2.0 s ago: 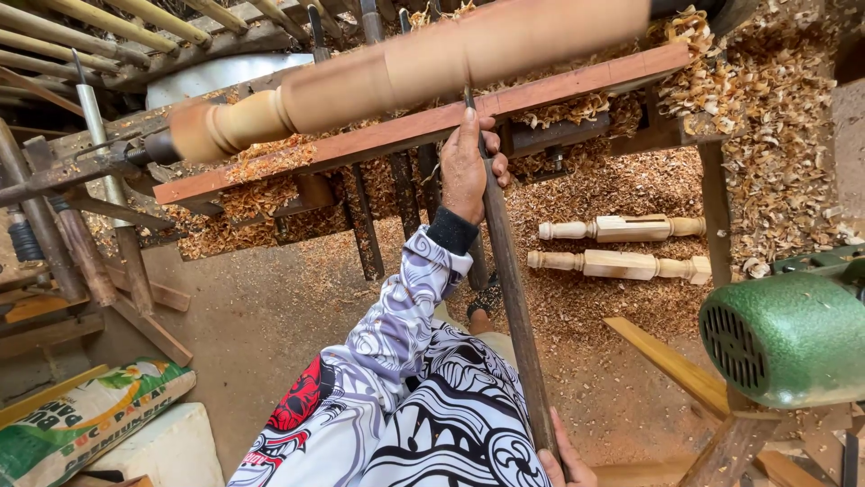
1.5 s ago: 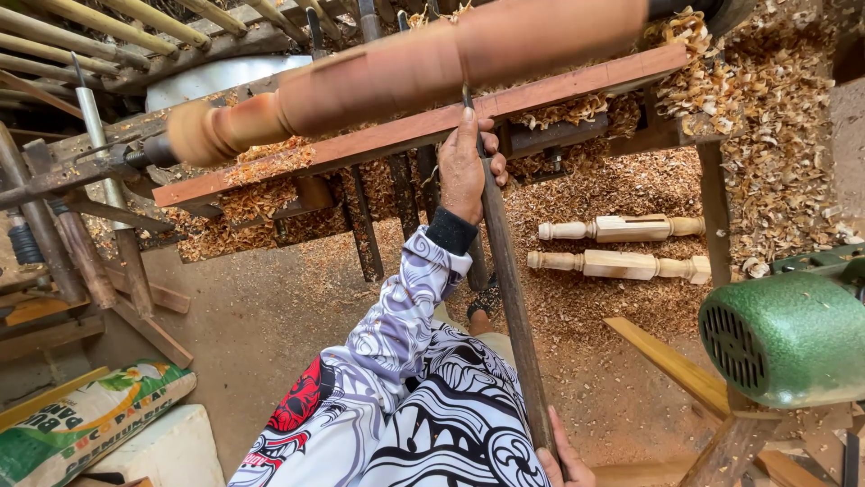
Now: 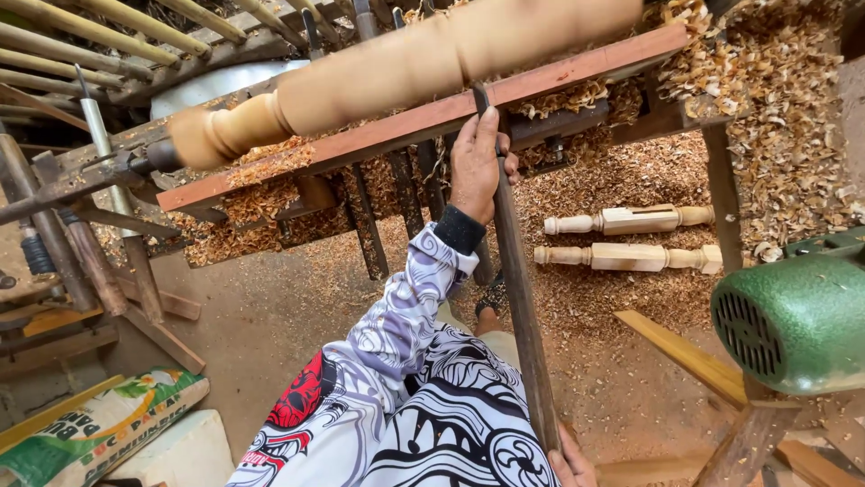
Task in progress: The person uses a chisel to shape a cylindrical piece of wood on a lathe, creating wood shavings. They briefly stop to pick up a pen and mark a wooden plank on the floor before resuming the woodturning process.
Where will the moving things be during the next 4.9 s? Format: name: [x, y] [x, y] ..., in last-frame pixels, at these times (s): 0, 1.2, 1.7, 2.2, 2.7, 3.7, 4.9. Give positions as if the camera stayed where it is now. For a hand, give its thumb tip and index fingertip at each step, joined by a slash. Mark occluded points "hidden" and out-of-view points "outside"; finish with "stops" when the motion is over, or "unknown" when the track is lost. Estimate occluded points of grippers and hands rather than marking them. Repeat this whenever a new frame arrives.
right hand: [553, 453]/[555, 419] [563, 445]/[564, 414] stops

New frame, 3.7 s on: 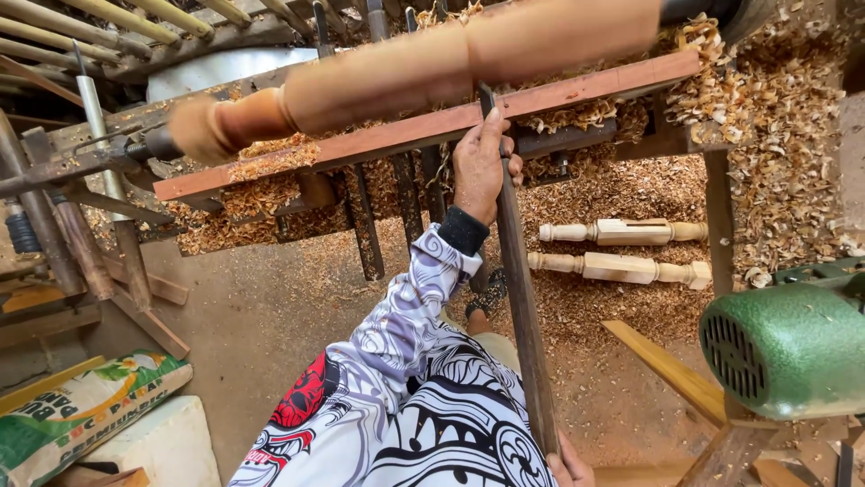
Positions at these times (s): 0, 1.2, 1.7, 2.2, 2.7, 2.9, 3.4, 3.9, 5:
left hand: [494, 113]/[510, 125] [490, 112]/[510, 127] [472, 116]/[506, 125] [472, 114]/[505, 128] [478, 114]/[506, 129] [487, 113]/[506, 127] [492, 109]/[511, 129] [489, 107]/[509, 126] [470, 109]/[499, 125]

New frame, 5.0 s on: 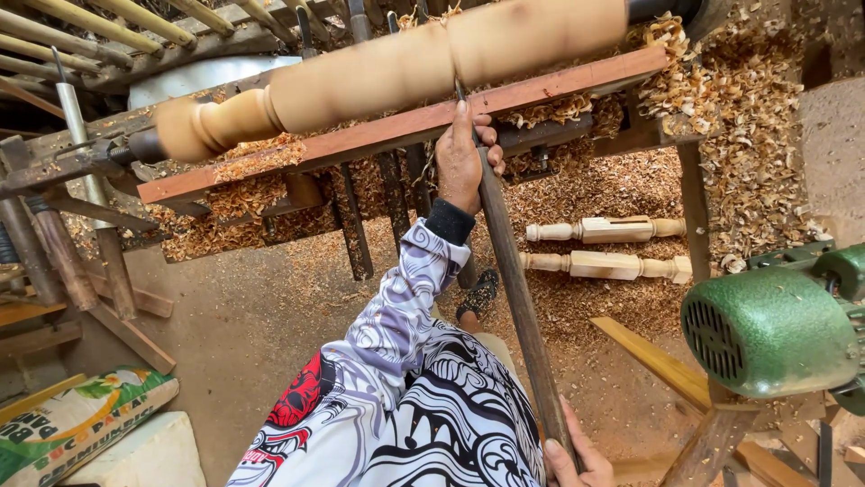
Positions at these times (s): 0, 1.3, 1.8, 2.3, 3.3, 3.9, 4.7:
long dark-handled skew chisel: [511, 271] [553, 293] [538, 301] [676, 450] outside stops
right hand: [549, 445]/[564, 405] [510, 403]/[522, 393] [503, 401]/[519, 394] [505, 413]/[509, 403] [585, 469]/[581, 470] [660, 443]/[658, 450] outside

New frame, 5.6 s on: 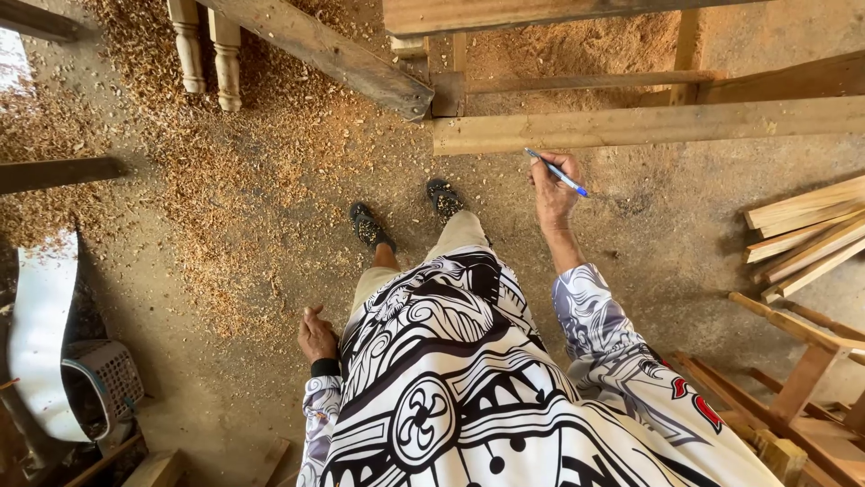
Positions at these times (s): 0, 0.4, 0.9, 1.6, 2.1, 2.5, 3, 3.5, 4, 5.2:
blue ballpoint pen: [557, 172] [550, 169] [530, 138] [547, 172] [537, 168] [537, 170] [546, 170] [567, 187] [574, 205] [288, 255]
left hand: [306, 307]/[323, 306] [308, 299]/[323, 300] [308, 299]/[325, 299] [312, 298]/[328, 298] [313, 297]/[330, 296] [319, 294]/[334, 294] [322, 292]/[337, 292] [323, 291]/[338, 291] [326, 286]/[342, 285] [314, 305]/[330, 297]
right hand: [535, 159]/[543, 157] [529, 144]/[537, 145] [523, 111]/[528, 114] [526, 107]/[529, 114] [530, 108]/[534, 114] [533, 122]/[538, 128] [539, 117]/[542, 122] [543, 123]/[546, 127] [553, 121]/[556, 125] [478, 51]/[495, 39]

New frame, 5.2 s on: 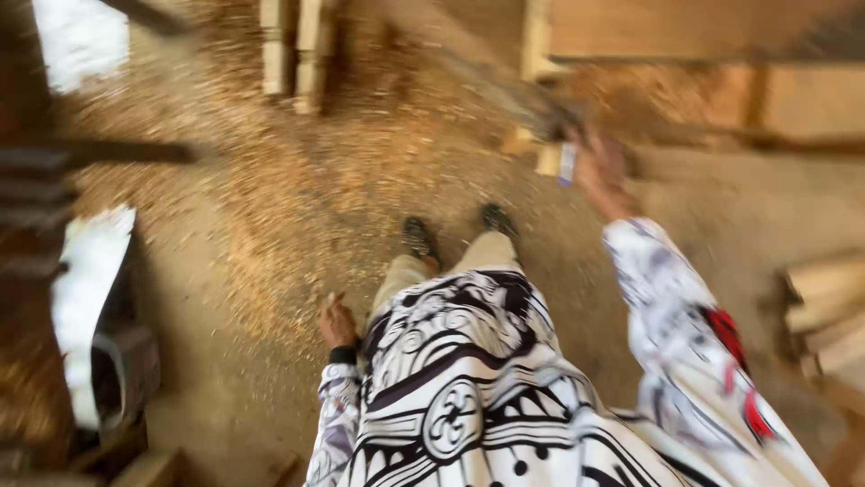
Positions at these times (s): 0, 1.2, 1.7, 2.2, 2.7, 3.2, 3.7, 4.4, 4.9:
long dark-handled skew chisel: [74, 150] [313, 265] [141, 244] outside outside stops
dark-handled narrow gouge: hidden [54, 371] [54, 371] [54, 371] [54, 371] [54, 371] [49, 365] [29, 383] [35, 386]
left hand: [331, 292]/[347, 291] [122, 433]/[130, 388] [116, 373]/[128, 358] [125, 380]/[140, 367] [109, 377]/[125, 363] [143, 364]/[160, 352] [124, 328]/[146, 319] [126, 354]/[155, 338] [130, 353]/[157, 338]
right hand: [574, 130]/[589, 128] [388, 292]/[387, 265] [257, 276]/[282, 256] [54, 261]/[24, 236] [109, 313]/[66, 293] [107, 359]/[66, 338] [100, 304]/[89, 279] [93, 307]/[69, 289] [104, 265]/[60, 266]

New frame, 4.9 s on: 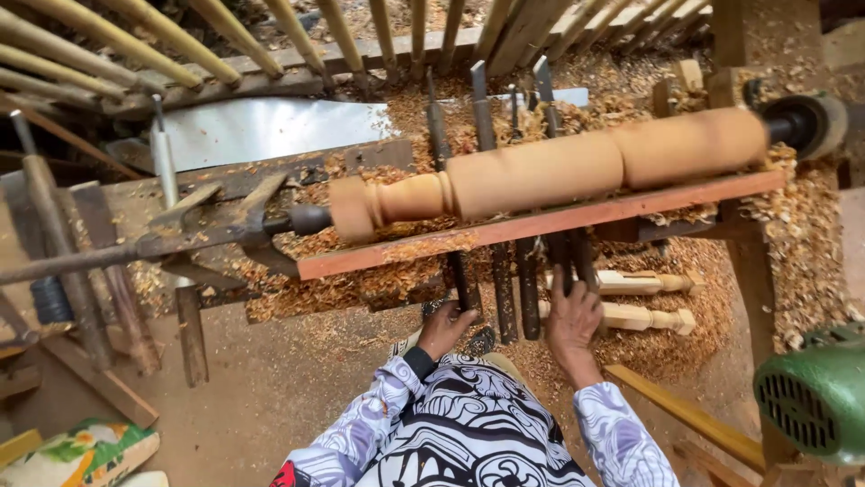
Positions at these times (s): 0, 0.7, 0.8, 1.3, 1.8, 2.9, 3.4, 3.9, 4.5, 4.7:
dark-handled narrow gouge: [454, 257] [487, 239] [516, 250] [684, 397] [756, 340] [746, 323] [748, 322] [743, 334] [739, 326] [727, 320]
left hand: [472, 312]/[466, 309] [500, 353]/[487, 336] [491, 329]/[486, 323] [674, 268]/[697, 281] [745, 184]/[741, 194] [742, 176]/[740, 203] [743, 171]/[735, 202] [736, 180]/[730, 202] [743, 177]/[738, 209] [741, 173]/[732, 205]
right hand: [565, 303]/[560, 268] [494, 309]/[511, 280] [528, 355]/[543, 324] [583, 483]/[576, 465] [669, 436]/[672, 395] [645, 427]/[655, 397] [652, 426]/[662, 394] [647, 435]/[664, 401] [634, 429]/[649, 397] [623, 422]/[636, 395]

